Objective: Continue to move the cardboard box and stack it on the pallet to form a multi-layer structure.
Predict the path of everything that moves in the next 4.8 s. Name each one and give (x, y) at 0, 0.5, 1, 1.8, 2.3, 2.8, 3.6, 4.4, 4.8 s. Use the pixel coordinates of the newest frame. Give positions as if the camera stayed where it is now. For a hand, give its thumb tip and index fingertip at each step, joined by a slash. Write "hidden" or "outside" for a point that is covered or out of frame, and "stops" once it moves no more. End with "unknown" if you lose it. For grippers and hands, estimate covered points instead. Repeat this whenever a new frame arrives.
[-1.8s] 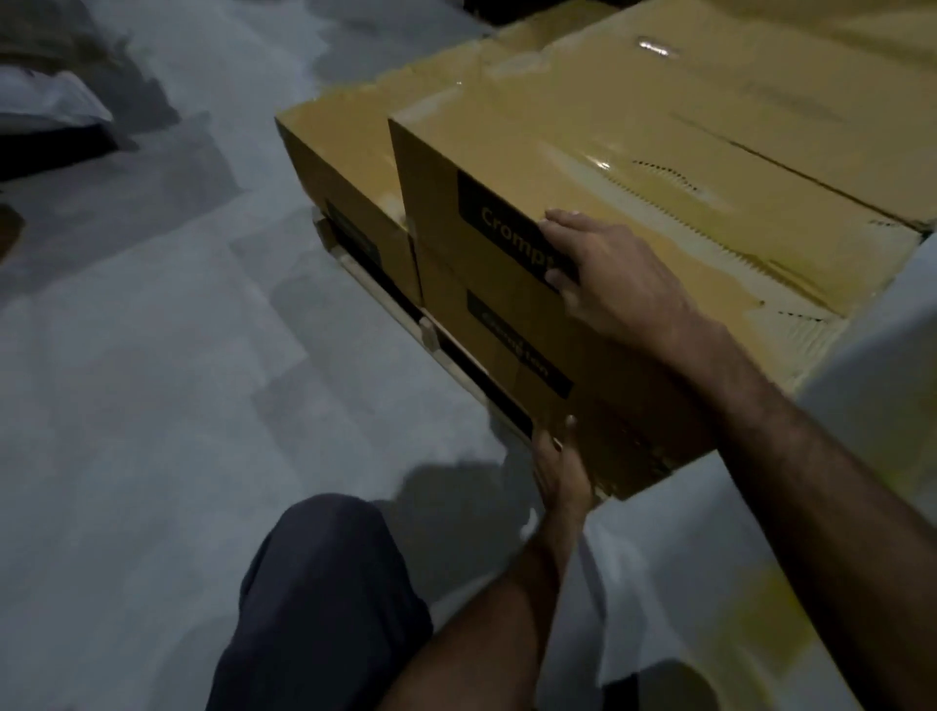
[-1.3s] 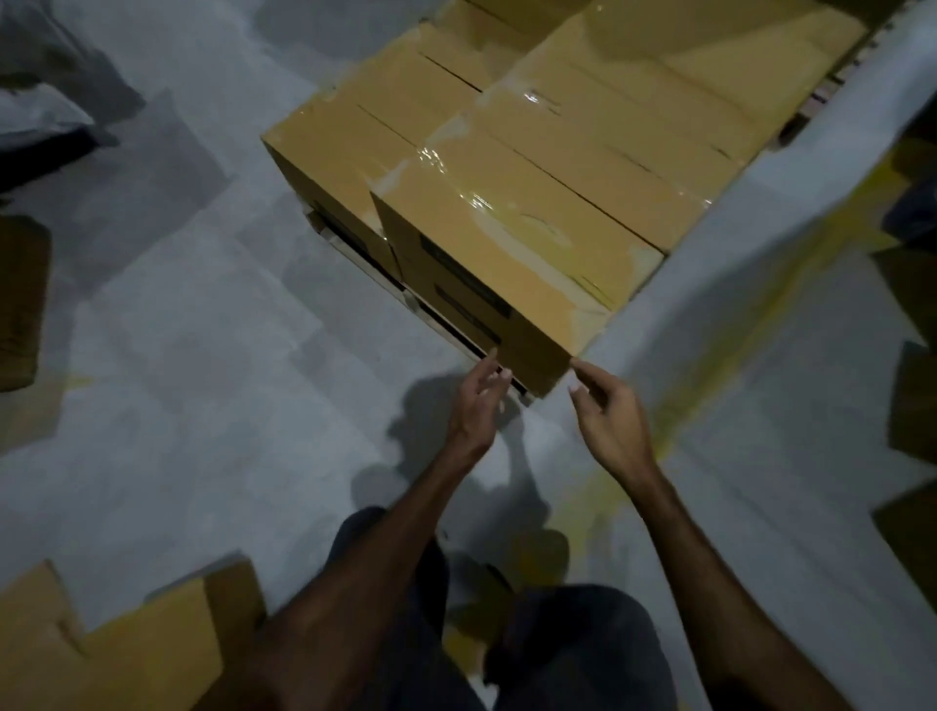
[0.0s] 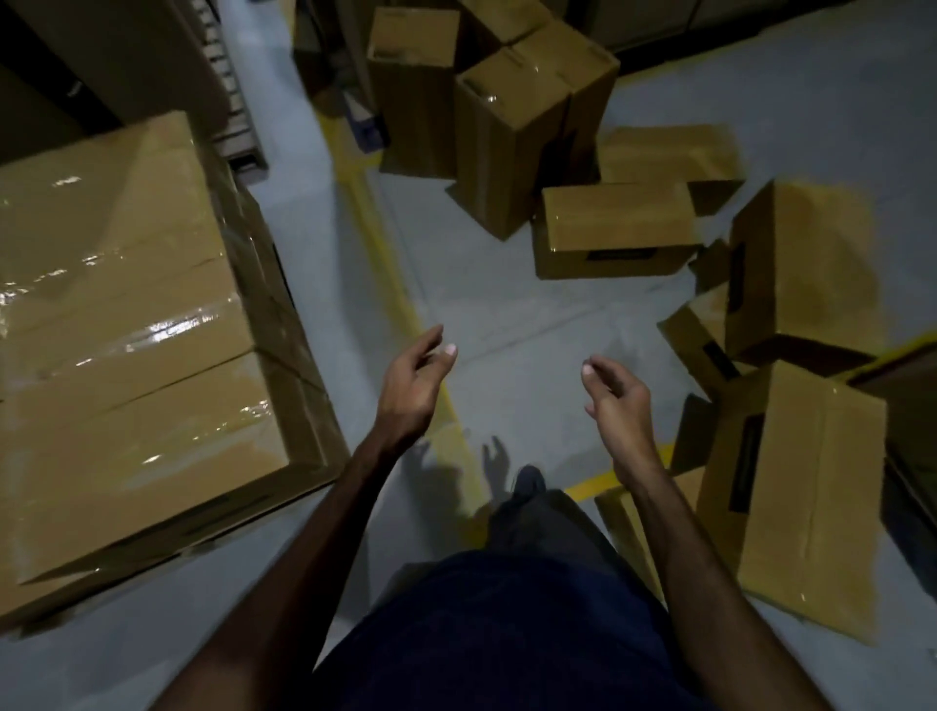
ceiling fan carton with clear tape: (507, 139) (507, 139) (507, 139) (505, 131) (510, 147) (489, 169) (478, 260) (425, 586) outside
left hand: (454, 345)/(443, 325) (481, 165)/(461, 170) (492, 44)/(487, 65) (507, 94)/(516, 95) (500, 116)/(513, 116) (497, 119)/(509, 106) (601, 174)/(607, 155) (612, 693)/outside outside
right hand: (586, 369)/(587, 360) (579, 168)/(580, 165) (555, 30)/(558, 32) (500, 41)/(501, 42) (480, 72)/(473, 75) (469, 35)/(480, 40) (518, 67)/(523, 94) (412, 474)/(394, 478) outside

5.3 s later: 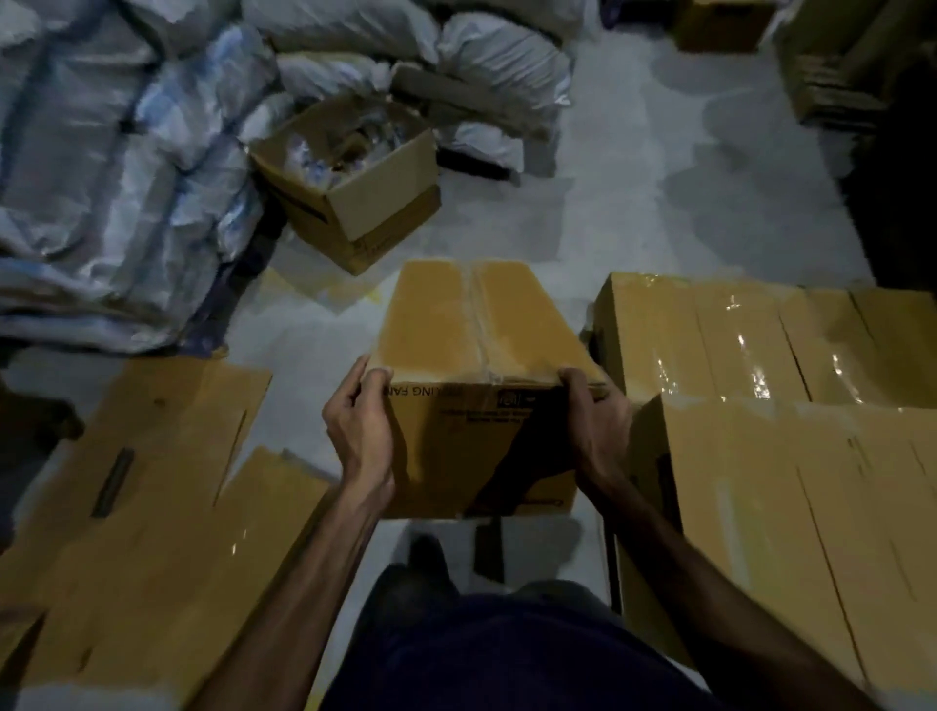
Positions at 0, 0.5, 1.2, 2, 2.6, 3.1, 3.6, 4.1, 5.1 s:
ceiling fan carton with clear tape: (476, 384) (537, 191) (622, 49) (819, 41) outside outside outside outside outside
left hand: (384, 368)/(363, 352) (483, 147)/(474, 147) (591, 12)/(597, 15) outside/(850, 0) outside outside outside outside outside
right hand: (568, 364)/(566, 381) (606, 197)/(611, 217) (674, 48)/(665, 86) (852, 62)/(843, 102) outside outside (906, 224)/(901, 248) (901, 236)/(902, 255) outside

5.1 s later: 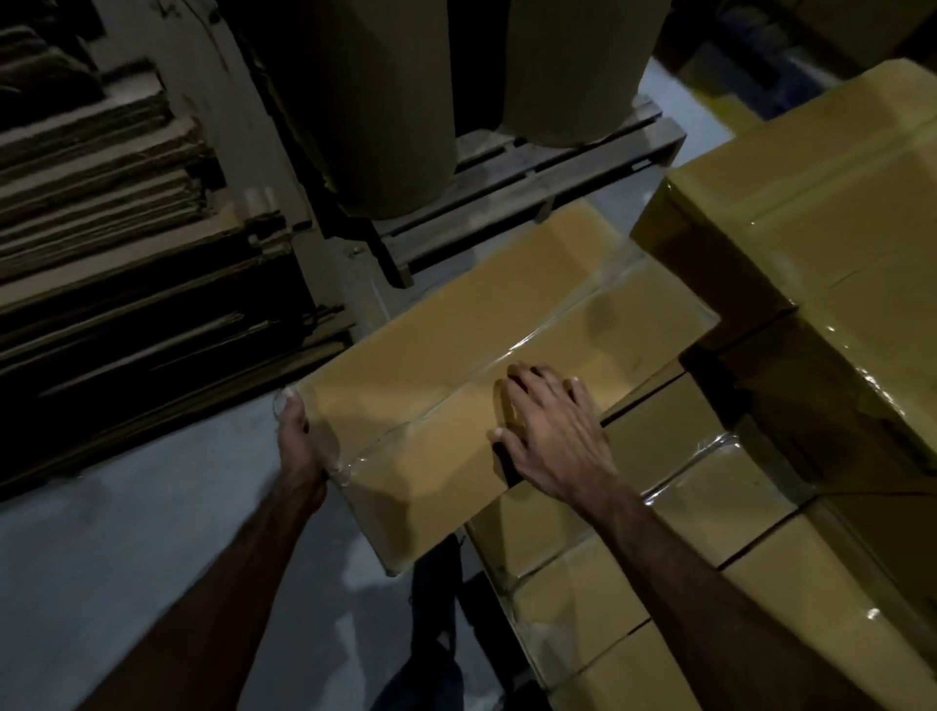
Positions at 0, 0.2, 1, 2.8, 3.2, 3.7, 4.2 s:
ceiling fan carton with clear tape: (490, 374) (496, 375) (500, 379) (545, 334) (553, 332) (562, 343) (556, 361)
left hand: (291, 386)/(327, 393) (309, 387)/(313, 395) (312, 383)/(323, 394) (389, 323)/(410, 329) (390, 352)/(424, 354) (392, 420)/(418, 421) (376, 398)/(388, 386)
right hand: (499, 427)/(510, 383) (497, 431)/(508, 377) (566, 379)/(581, 337) (705, 287)/(715, 285) (688, 338)/(707, 317) (534, 555)/(537, 511) (465, 564)/(478, 501)

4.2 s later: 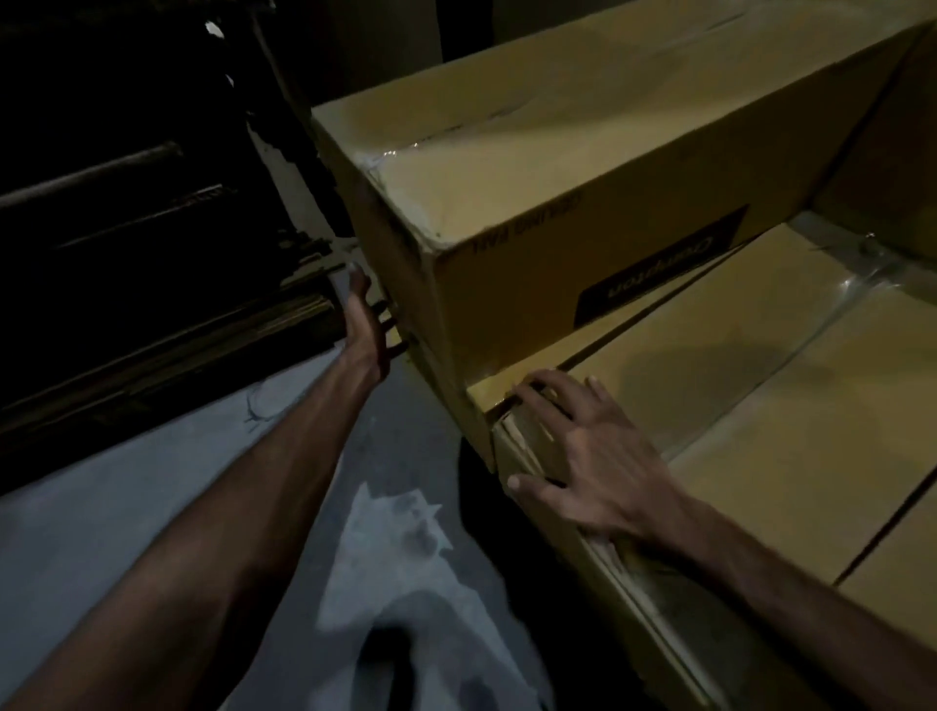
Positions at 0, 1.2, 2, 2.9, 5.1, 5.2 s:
ceiling fan carton with clear tape: (600, 191) (573, 180) (579, 178) (599, 180) (596, 191) (596, 191)
left hand: (359, 266)/(379, 282) (397, 309)/(394, 288) (374, 275)/(370, 255) (376, 303)/(383, 270) unknown
right hand: (508, 478)/(518, 384) (509, 478)/(535, 397) (509, 482)/(530, 394) (508, 469)/(524, 384) unknown

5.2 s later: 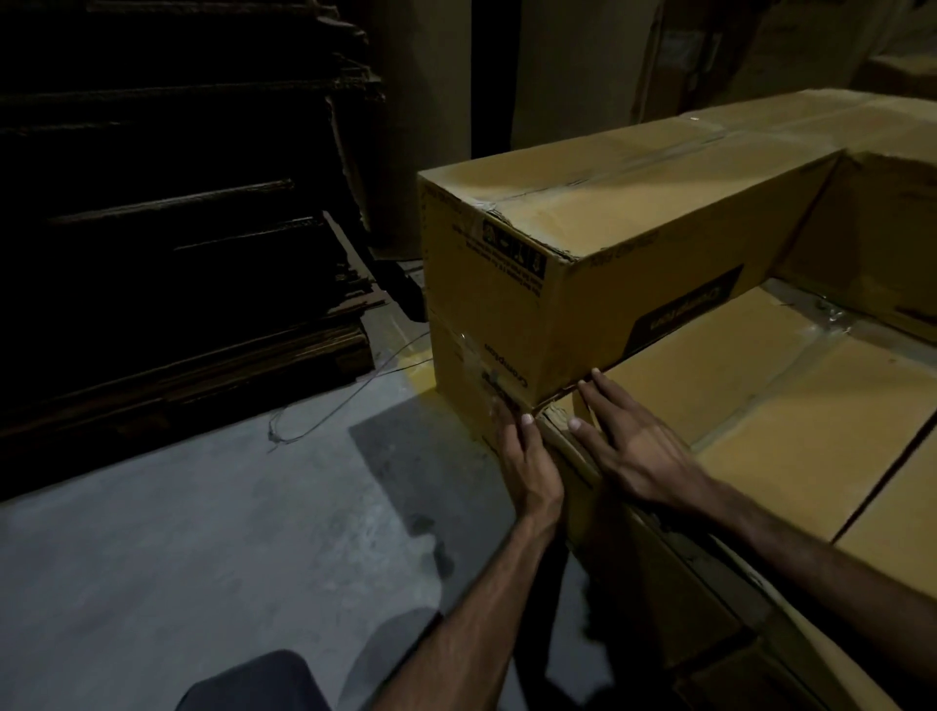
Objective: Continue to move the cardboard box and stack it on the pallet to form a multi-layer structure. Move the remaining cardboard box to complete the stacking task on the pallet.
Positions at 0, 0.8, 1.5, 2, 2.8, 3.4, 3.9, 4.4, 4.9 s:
left hand: (525, 411)/(502, 398) outside/(898, 9) unknown

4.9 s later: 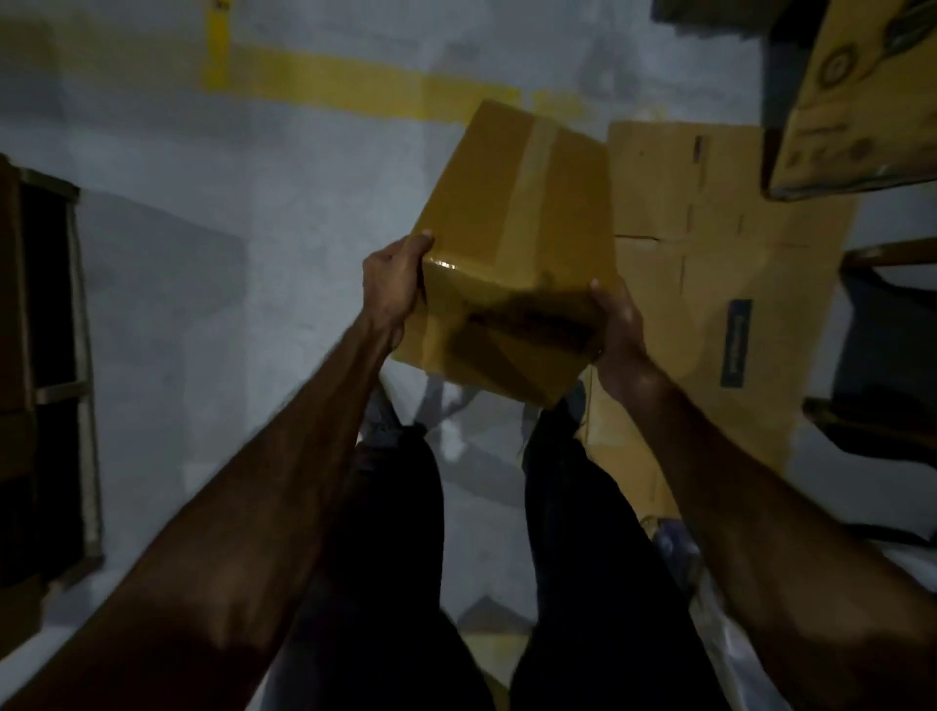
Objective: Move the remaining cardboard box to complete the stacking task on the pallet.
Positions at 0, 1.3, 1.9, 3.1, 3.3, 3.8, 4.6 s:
cardboard carton with yellowish tape: (512, 252) outside outside outside outside outside outside
left hand: (428, 236)/(433, 256) outside outside outside outside outside outside
right hand: (583, 281)/(594, 281) outside outside outside outside outside outside

